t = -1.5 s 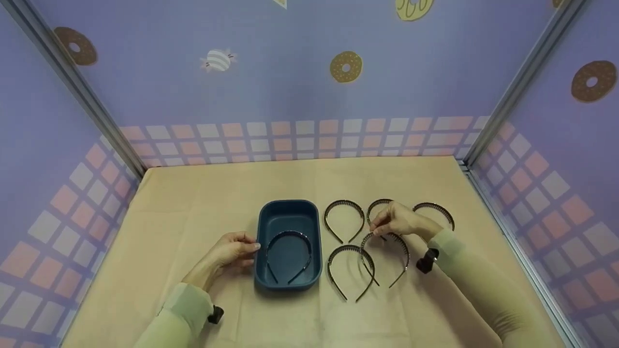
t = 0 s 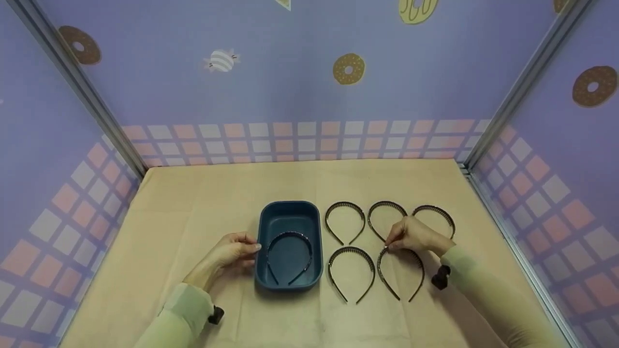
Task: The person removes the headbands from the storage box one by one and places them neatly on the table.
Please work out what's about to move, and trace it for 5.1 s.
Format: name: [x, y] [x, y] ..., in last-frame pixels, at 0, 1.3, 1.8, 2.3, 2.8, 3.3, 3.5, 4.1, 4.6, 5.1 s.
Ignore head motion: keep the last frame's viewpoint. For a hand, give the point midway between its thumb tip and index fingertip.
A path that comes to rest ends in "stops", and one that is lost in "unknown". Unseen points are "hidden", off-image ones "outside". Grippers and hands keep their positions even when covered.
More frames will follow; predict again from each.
right hand: [384, 243] [360, 219] [331, 216] [307, 215] [286, 219] [275, 225] [275, 227] [280, 230] [285, 231] [280, 227]

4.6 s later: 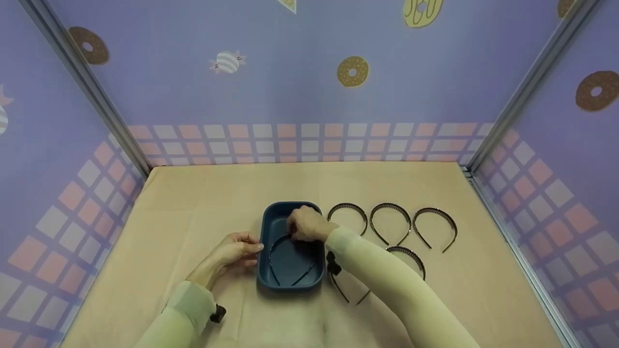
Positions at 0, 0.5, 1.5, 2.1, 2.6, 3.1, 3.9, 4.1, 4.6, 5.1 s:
black toothed headband: [291, 258] [291, 255] [307, 243] [327, 247] [350, 252] [380, 255] [421, 261] [431, 265] [452, 276] [455, 279]
right hand: [288, 231] [282, 227] [298, 216] [315, 218] [338, 224] [367, 227] [406, 234] [414, 238] [432, 247] [436, 251]

